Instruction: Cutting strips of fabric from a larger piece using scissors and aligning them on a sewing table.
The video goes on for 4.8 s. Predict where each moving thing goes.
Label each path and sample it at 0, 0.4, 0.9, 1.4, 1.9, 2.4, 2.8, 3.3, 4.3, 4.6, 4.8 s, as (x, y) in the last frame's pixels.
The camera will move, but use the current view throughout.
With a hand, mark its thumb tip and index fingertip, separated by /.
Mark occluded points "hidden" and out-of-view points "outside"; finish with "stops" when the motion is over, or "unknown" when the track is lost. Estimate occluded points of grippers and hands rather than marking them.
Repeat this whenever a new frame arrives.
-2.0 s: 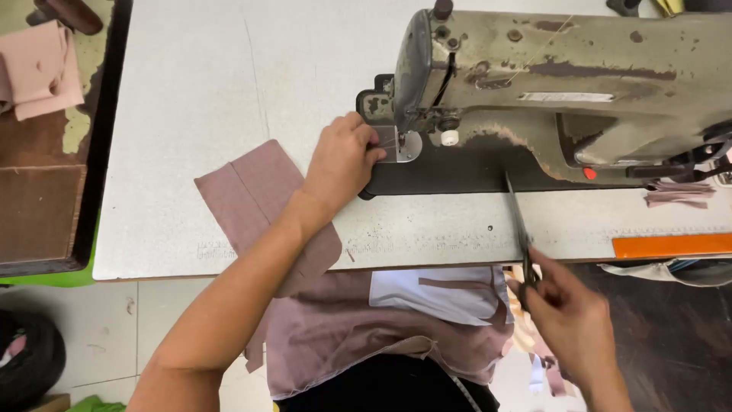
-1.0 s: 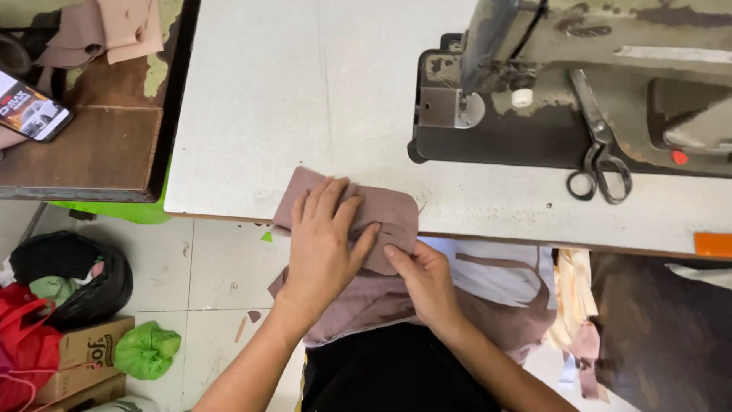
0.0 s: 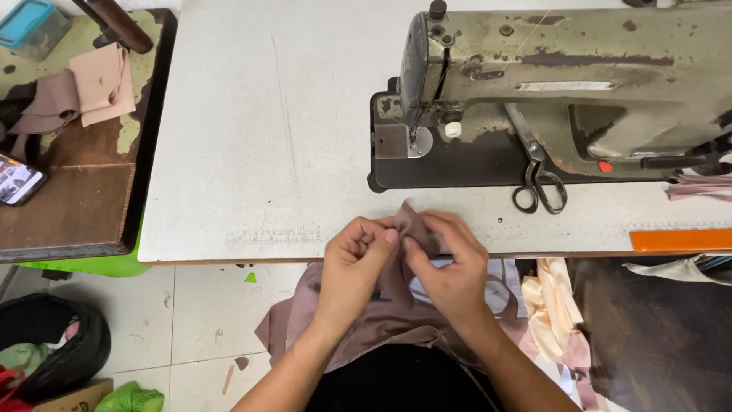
mauve fabric pocket piece: (405, 244) (397, 223) (391, 234) (378, 259) (361, 279) (350, 272) (323, 271) (305, 317) (342, 269) (325, 246) (314, 223)
left hand: (393, 232)/(391, 243) (396, 236)/(393, 248) (369, 224)/(368, 218) (380, 245)/(386, 235) (340, 226)/(353, 233) (292, 240)/(313, 242) (306, 267)/(316, 255) (330, 240)/(375, 261) (328, 226)/(320, 242) (308, 209)/(305, 222) (300, 181)/(300, 198)
right hand: (406, 237)/(417, 216) (401, 230)/(399, 204) (421, 218)/(409, 211) (406, 232)/(390, 237) (397, 258)/(394, 248) (413, 238)/(404, 237) (377, 204)/(374, 200) (386, 327)/(380, 323) (446, 276)/(432, 273) (400, 287)/(392, 282) (376, 276)/(375, 281)

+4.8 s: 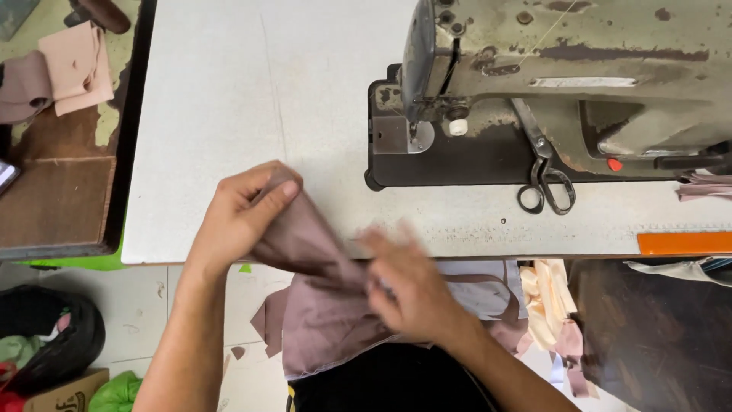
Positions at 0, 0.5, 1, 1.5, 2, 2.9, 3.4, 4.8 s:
mauve fabric pocket piece: (309, 240) (380, 220) (373, 222) (370, 224) (363, 216) (377, 220) (372, 222) (380, 228)
left hand: (293, 186)/(294, 204) (411, 168)/(409, 179) (403, 165)/(400, 168) (405, 167)/(402, 170) (403, 160)/(401, 163) (407, 164)/(407, 164) (408, 164)/(402, 165) (416, 156)/(410, 159)
right hand: (375, 284)/(375, 289) (432, 284)/(428, 273) (398, 195)/(400, 205) (400, 186)/(402, 185) (395, 178)/(390, 182) (403, 176)/(404, 178) (399, 182)/(400, 181) (411, 185)/(420, 192)

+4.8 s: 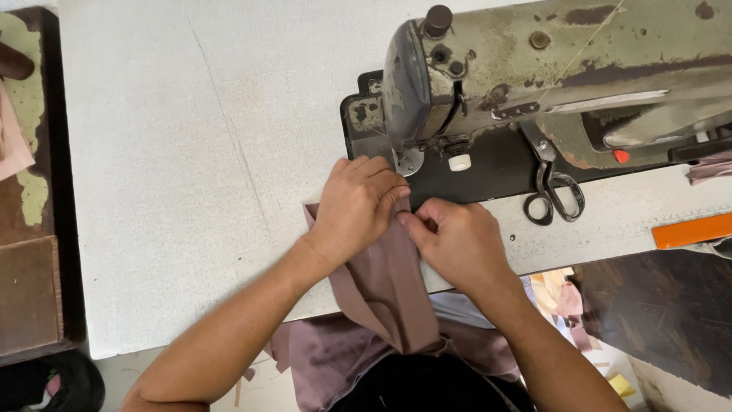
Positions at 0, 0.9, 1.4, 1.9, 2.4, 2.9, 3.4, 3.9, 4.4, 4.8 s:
mauve fabric pocket piece: (381, 275) (385, 256) (367, 231) (362, 233) (360, 231) (367, 228) (358, 223) (358, 203) (373, 204) (375, 207)
left hand: (409, 188)/(402, 190) (397, 203)/(405, 180) (380, 144)/(384, 133) (393, 130)/(376, 139) (386, 131)/(379, 138) (451, 330)/(435, 303) (340, 256)/(317, 234) (361, 233)/(343, 233) (366, 222)/(358, 223) (374, 233)/(369, 227)
right hand: (408, 219)/(418, 224) (402, 232)/(408, 200) (399, 215)/(405, 186) (400, 217)/(404, 186) (399, 216)/(401, 185) (404, 226)/(400, 192) (393, 222)/(395, 221) (386, 208)/(396, 217) (391, 210)/(393, 213) (392, 215)/(395, 221)

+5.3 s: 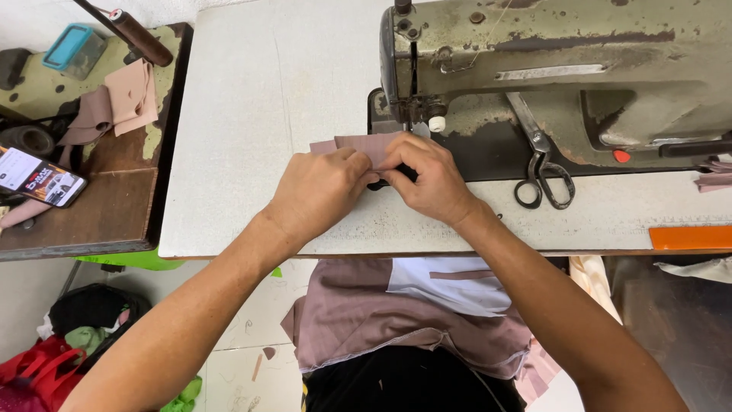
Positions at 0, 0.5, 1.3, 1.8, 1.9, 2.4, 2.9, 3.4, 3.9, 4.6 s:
mauve fabric pocket piece: (366, 152) (362, 155) (358, 157) (358, 158) (355, 162) (363, 188) (364, 187) (365, 171) (365, 150) (362, 123)
left hand: (364, 172)/(359, 171) (367, 178)/(363, 186) (365, 182)/(356, 190) (364, 184)/(359, 187) (372, 190)/(362, 200) (408, 179)/(410, 164) (401, 201)/(405, 176) (401, 184)/(406, 159) (401, 163)/(397, 130) (392, 180)/(385, 177)
right hand: (382, 170)/(383, 169) (399, 151)/(391, 160) (389, 167)/(388, 170) (389, 168)/(386, 171) (387, 168)/(384, 170) (399, 221)/(394, 221) (406, 232)/(397, 219) (402, 222)/(399, 201) (401, 205)/(400, 180) (405, 171)/(397, 161)

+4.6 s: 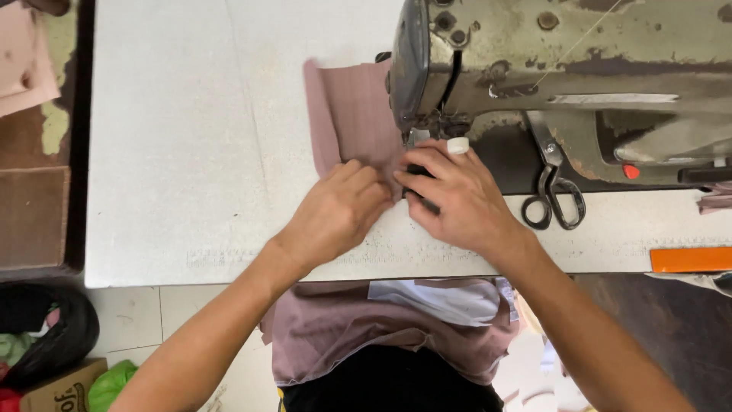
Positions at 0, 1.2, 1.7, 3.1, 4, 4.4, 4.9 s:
mauve fabric pocket piece: (357, 132) (358, 135) (359, 138) (360, 153) (359, 119) (355, 106) (351, 108)
left hand: (394, 203)/(384, 199) (394, 191)/(388, 187) (389, 191)/(386, 193) (389, 224)/(372, 229) (397, 201)/(404, 186) (398, 185)/(396, 171) (392, 177)/(381, 176)
right hand: (407, 191)/(399, 179) (400, 183)/(397, 187) (401, 187)/(398, 194) (406, 218)/(400, 220) (405, 227)/(401, 196) (418, 199)/(405, 179) (404, 178)/(402, 176)

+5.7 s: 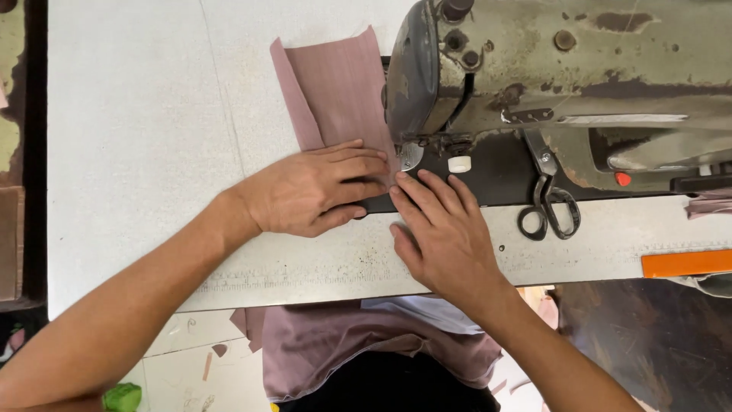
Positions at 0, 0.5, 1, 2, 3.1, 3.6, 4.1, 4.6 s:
mauve fabric pocket piece: (341, 110) (327, 94) (309, 106) (293, 160) (304, 191) (299, 183) (310, 186) (313, 194)
left hand: (372, 211)/(386, 193) (374, 203)/(387, 173) (383, 206)/(392, 165) (408, 202)/(388, 158) (392, 186)/(386, 170) (373, 195)/(362, 191) (378, 200)/(393, 172) (370, 175)/(372, 170)
right hand: (393, 226)/(391, 191) (397, 210)/(397, 174) (464, 205)/(480, 162) (414, 328)/(445, 306) (401, 198)/(391, 190) (399, 188)/(391, 183) (394, 191)/(390, 201) (404, 203)/(394, 195)

